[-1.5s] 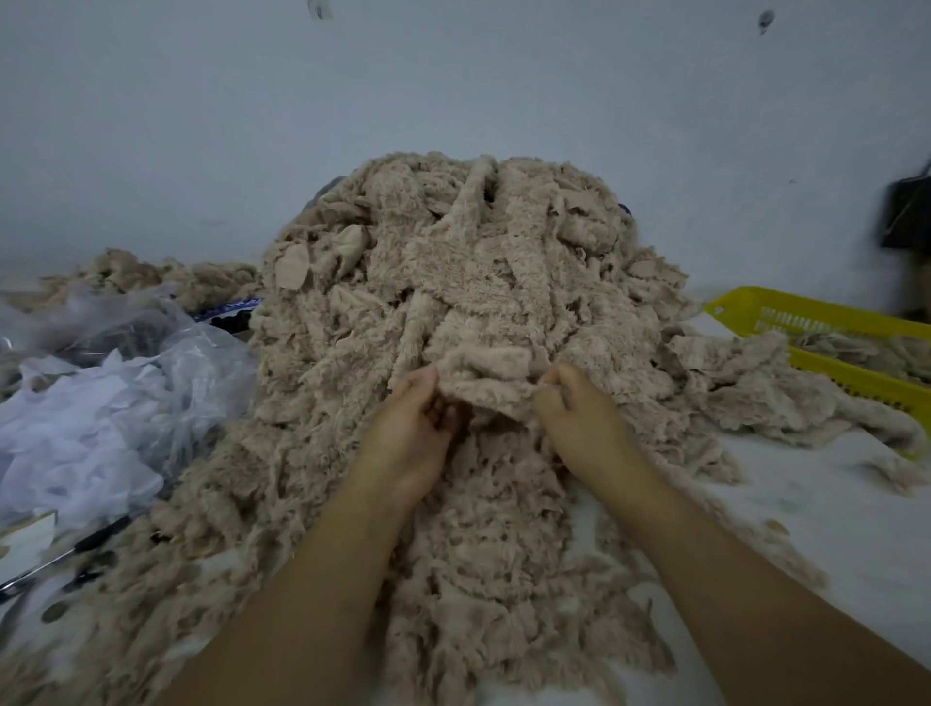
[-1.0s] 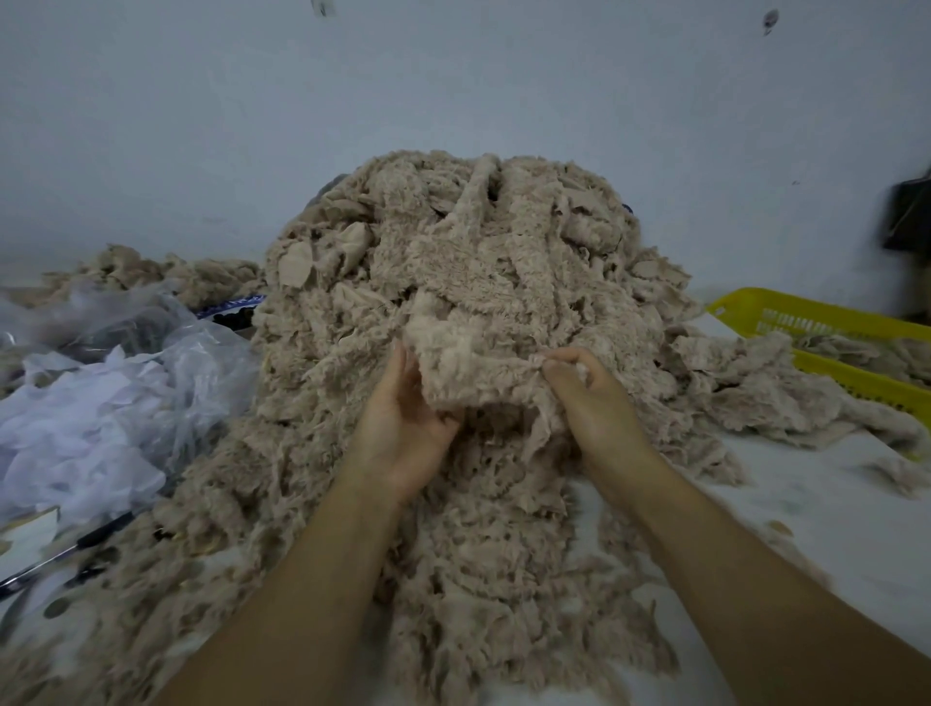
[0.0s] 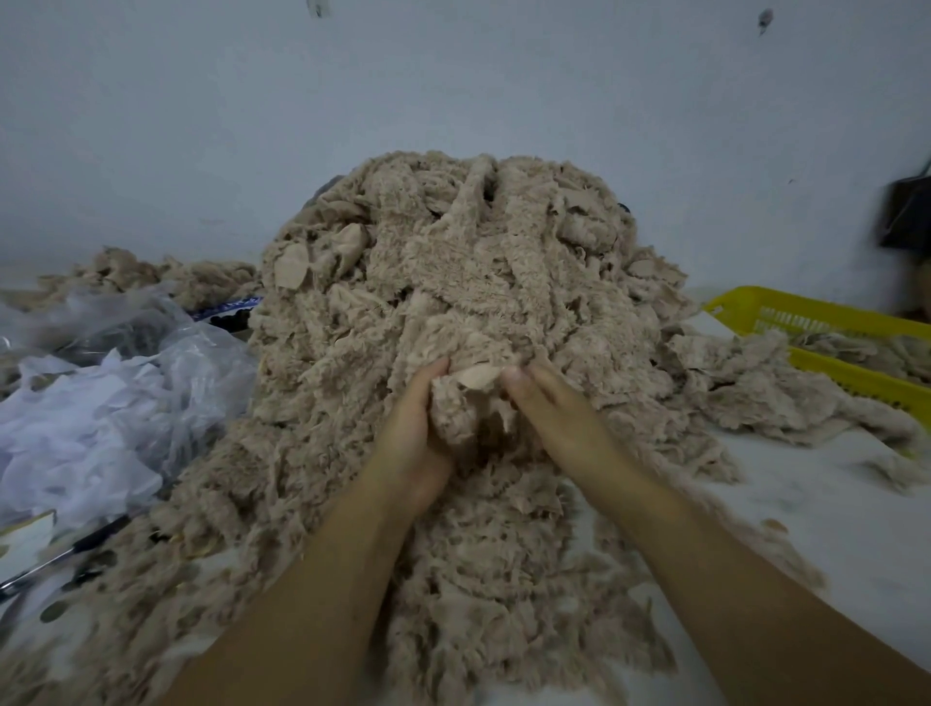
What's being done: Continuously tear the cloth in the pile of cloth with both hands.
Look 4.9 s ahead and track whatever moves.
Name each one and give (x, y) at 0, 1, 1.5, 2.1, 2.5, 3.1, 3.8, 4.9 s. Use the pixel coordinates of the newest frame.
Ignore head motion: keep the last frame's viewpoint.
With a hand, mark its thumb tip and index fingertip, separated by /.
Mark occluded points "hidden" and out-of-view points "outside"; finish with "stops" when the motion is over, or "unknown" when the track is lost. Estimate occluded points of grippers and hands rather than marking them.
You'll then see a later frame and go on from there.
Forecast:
beige fuzzy cloth piece: (473, 396) (494, 388) (776, 387) stops
beige fuzzy cloth piece: hidden hidden (551, 389) (479, 425) (504, 417) (519, 427) (528, 431) (486, 400)
left hand: (446, 361)/(491, 362) (489, 374)/(524, 385) (474, 378)/(504, 393) (477, 375)/(495, 389) (507, 387)/(511, 381) (523, 405)/(494, 421) (532, 402)/(513, 428) (425, 351)/(446, 363)
right hand: (506, 363)/(482, 380) (480, 406)/(478, 430) (553, 393)/(571, 406) (486, 406)/(505, 437) (520, 374)/(520, 407) (524, 364)/(532, 396) (537, 356)/(548, 390) (571, 374)/(584, 370)

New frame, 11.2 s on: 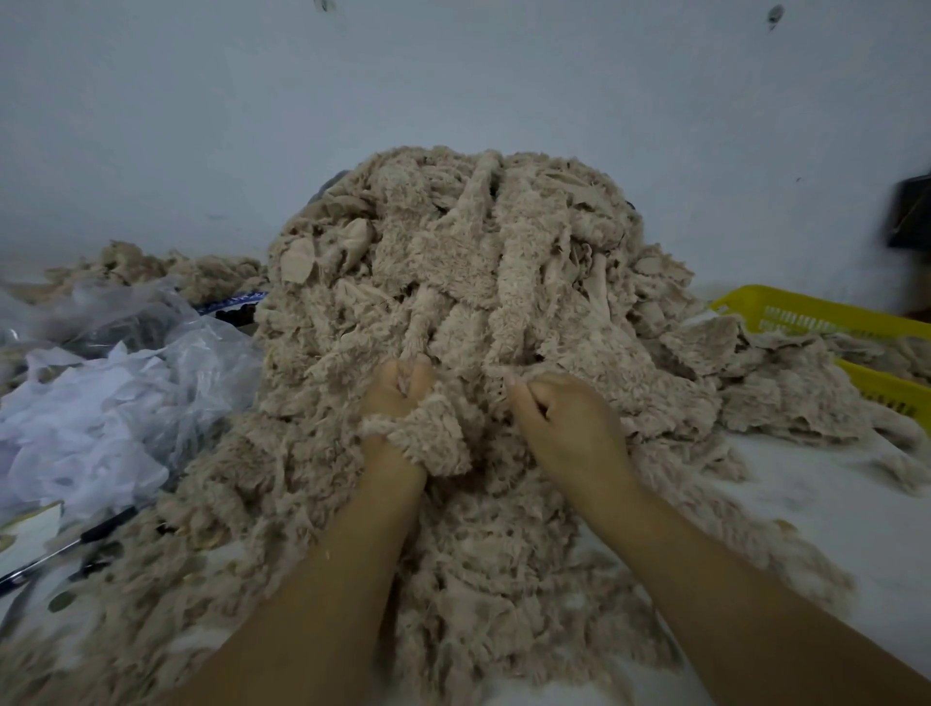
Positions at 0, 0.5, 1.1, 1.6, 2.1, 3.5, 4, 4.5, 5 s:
beige fuzzy cloth piece: (439, 422) (476, 425) (503, 431) (506, 424) (517, 417) (755, 401) stops
beige fuzzy cloth piece: hidden hidden hidden hidden hidden (526, 388) (474, 407) (456, 391) (467, 404)
right hand: (505, 373)/(529, 424) (480, 393)/(483, 400) (530, 366)/(538, 381) (510, 364)/(501, 384) (586, 346)/(553, 354) (539, 379)/(538, 357) (466, 428)/(468, 418) (507, 403)/(527, 417) (529, 392)/(542, 411)

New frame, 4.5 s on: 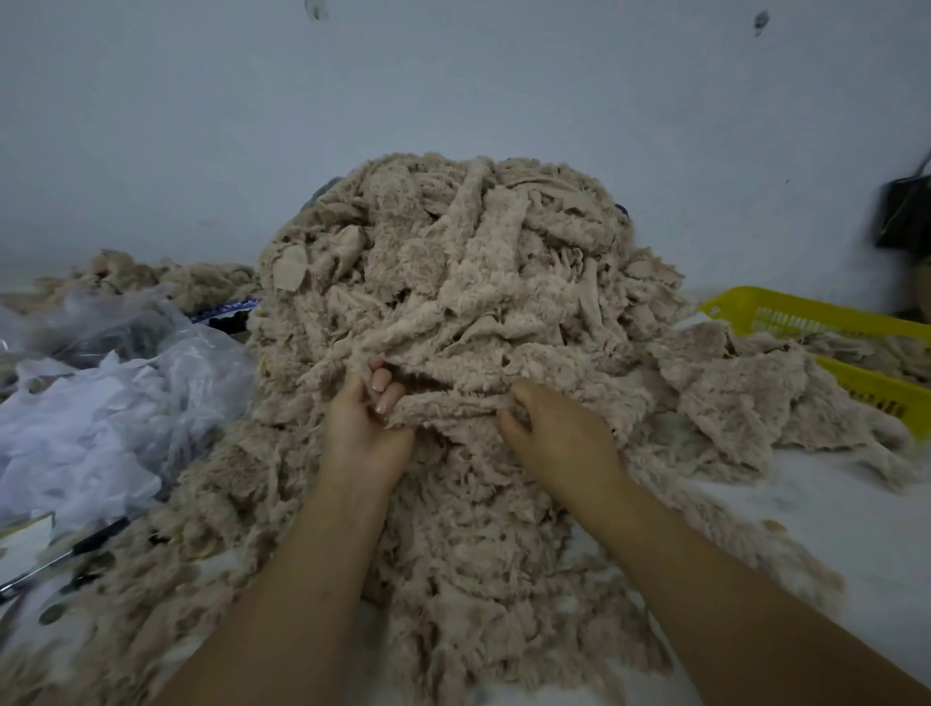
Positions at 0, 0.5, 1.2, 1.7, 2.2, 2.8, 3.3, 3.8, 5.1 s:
beige fuzzy cloth piece: (448, 396) (459, 409) (494, 383) (475, 413) (476, 417) (503, 418) (491, 414) (537, 381) (542, 367)
left hand: (369, 366)/(376, 364) (393, 361)/(431, 351) (469, 368)/(436, 317) (453, 385)/(449, 398) (358, 376)/(366, 394) (464, 407)/(469, 409) (349, 365)/(349, 370) (554, 431)/(537, 437) (447, 405)/(432, 367)
right hand: (499, 407)/(519, 421) (521, 396)/(534, 414) (532, 361)/(502, 373) (488, 397)/(515, 433) (571, 338)/(575, 381) (532, 353)/(527, 395) (562, 351)/(548, 383) (543, 352)/(523, 362) (589, 333)/(555, 334)

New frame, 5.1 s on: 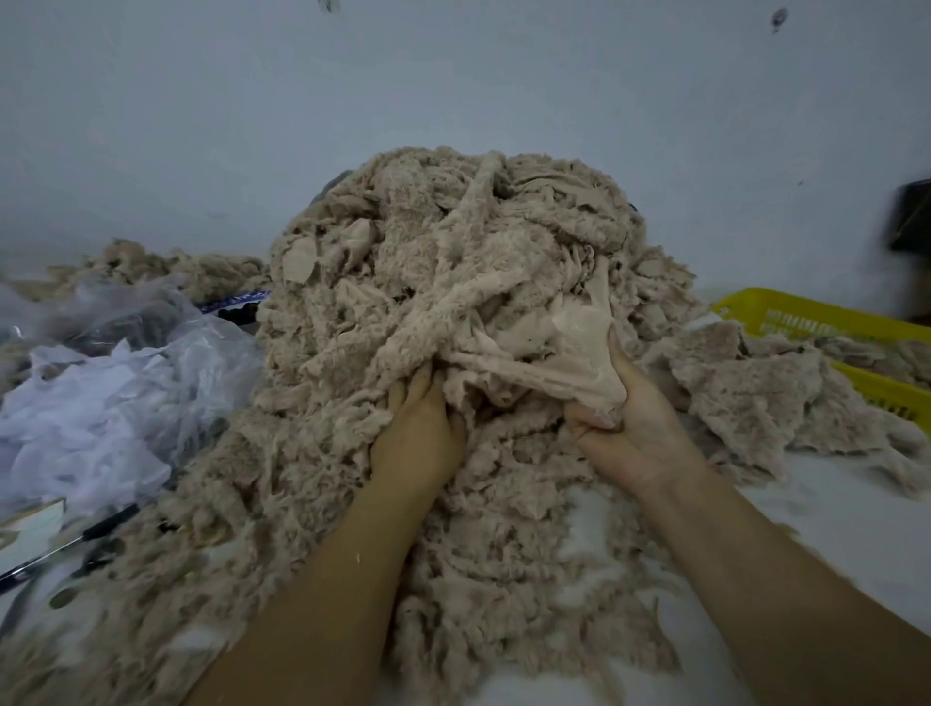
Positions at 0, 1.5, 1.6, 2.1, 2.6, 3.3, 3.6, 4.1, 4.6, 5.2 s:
beige fuzzy cloth piece: (553, 364) (451, 395) (451, 404) (507, 420) (480, 421) (487, 422) (495, 436) (480, 424) (480, 425) (484, 462)
left hand: (456, 400)/(441, 362) (435, 338)/(458, 350) (465, 355)/(472, 357) (515, 397)/(526, 408) (484, 400)/(500, 403) (480, 383)/(513, 386) (516, 372)/(520, 386) (471, 347)/(490, 342) (477, 358)/(502, 370) (524, 395)/(529, 408)
right hand: (602, 330)/(567, 331) (489, 405)/(480, 367) (494, 408)/(482, 392) (556, 365)/(558, 352) (526, 397)/(541, 405) (527, 359)/(533, 402) (523, 364)/(534, 392) (532, 366)/(541, 411) (539, 374)/(542, 410) (533, 375)/(553, 423)

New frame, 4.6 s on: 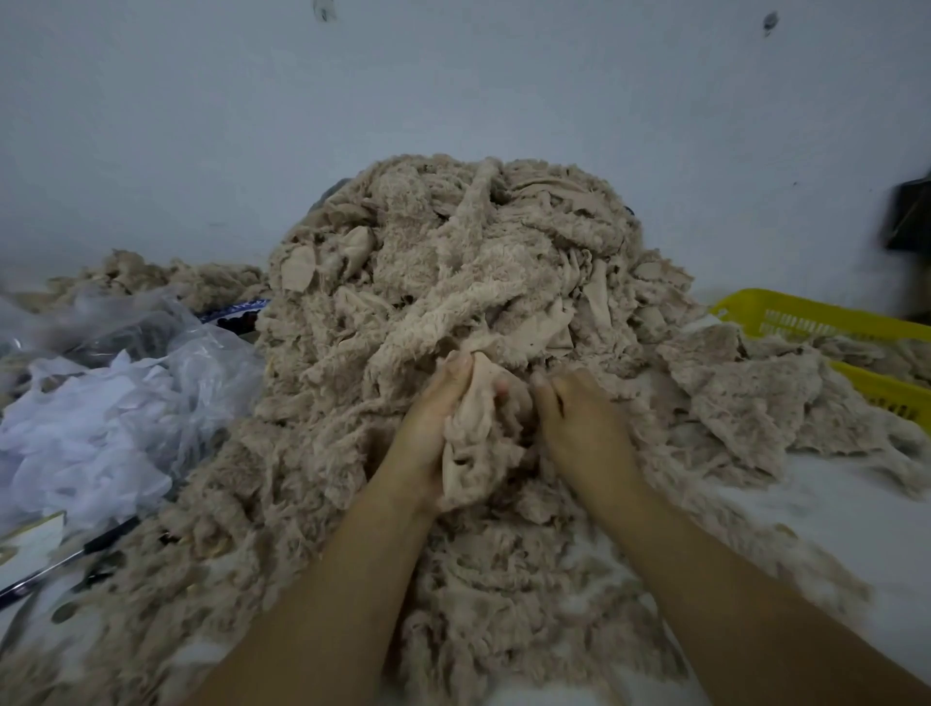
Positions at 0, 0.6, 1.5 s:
beige fuzzy cloth piece: (480, 429) (484, 467) (461, 400)
left hand: (476, 363)/(501, 374) (523, 399)/(528, 412) (439, 351)/(464, 356)
right hand: (538, 378)/(542, 414) (532, 380)/(553, 427) (478, 409)/(511, 448)

